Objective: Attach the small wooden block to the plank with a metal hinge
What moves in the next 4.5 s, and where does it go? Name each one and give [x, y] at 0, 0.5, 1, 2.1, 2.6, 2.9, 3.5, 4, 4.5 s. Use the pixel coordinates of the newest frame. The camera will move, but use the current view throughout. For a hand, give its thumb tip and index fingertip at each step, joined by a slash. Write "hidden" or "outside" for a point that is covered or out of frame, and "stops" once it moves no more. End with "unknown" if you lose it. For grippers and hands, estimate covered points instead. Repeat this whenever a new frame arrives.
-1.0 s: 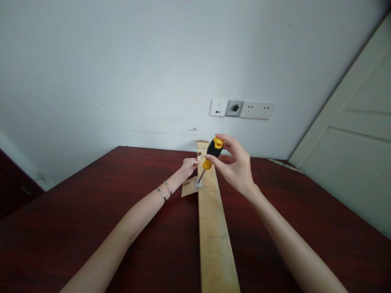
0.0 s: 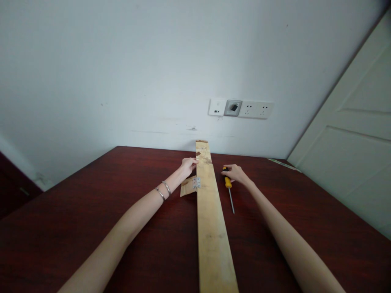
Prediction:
right hand: [222, 173]/[222, 167] [220, 173]/[225, 165] [204, 181]/[203, 163] [214, 180]/[217, 173] [214, 186]/[211, 186] [213, 187]/[211, 188] [212, 187]/[209, 187] [211, 185]/[207, 185] [210, 193]/[208, 192]

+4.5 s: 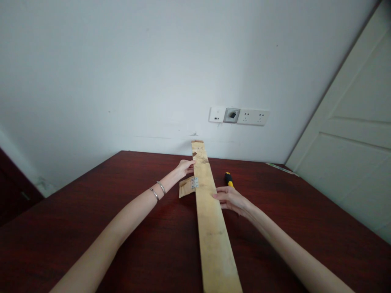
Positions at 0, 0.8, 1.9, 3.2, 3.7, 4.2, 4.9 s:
long wooden plank: [210, 216] [209, 214] [208, 217] [209, 218] [210, 218] [210, 215] [214, 205]
small wooden block: [186, 187] [186, 183] [201, 177] [203, 178] hidden hidden [191, 169]
left hand: [198, 163]/[198, 163] [181, 194]/[192, 174] [208, 185]/[212, 176] [205, 189]/[201, 179] unknown
right hand: [212, 195]/[209, 194] [212, 191]/[209, 190] [210, 192]/[208, 192] [211, 190]/[209, 191] [211, 190]/[210, 190] [212, 189]/[210, 189] [217, 185]/[214, 184]

